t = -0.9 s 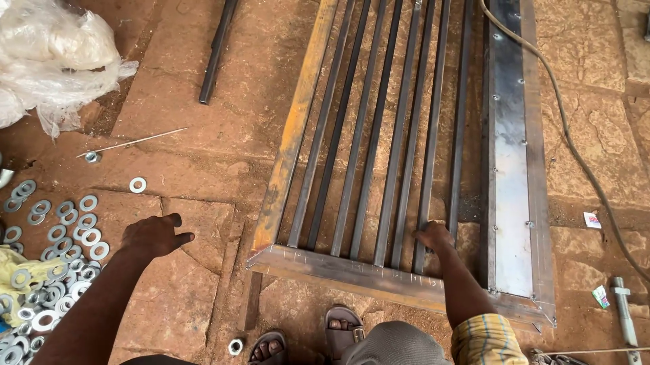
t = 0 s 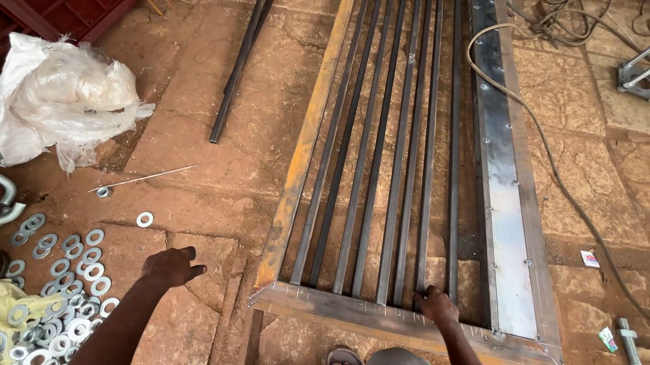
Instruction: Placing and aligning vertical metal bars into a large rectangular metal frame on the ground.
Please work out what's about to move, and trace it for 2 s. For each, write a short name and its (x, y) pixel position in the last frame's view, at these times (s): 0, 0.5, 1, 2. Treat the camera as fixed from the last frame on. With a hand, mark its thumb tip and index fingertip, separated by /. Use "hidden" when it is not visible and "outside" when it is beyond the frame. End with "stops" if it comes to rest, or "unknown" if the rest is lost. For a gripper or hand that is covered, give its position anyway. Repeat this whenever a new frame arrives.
long dark square metal bar: (431, 142) (429, 144) (431, 218) (433, 267)
left hand: (206, 269)/(191, 258) (209, 273)/(196, 262) (211, 287)/(201, 272) (209, 303)/(194, 290)
right hand: (414, 294)/(426, 298) (416, 293)/(426, 297) (425, 306)/(440, 306) (435, 295)/(438, 303)

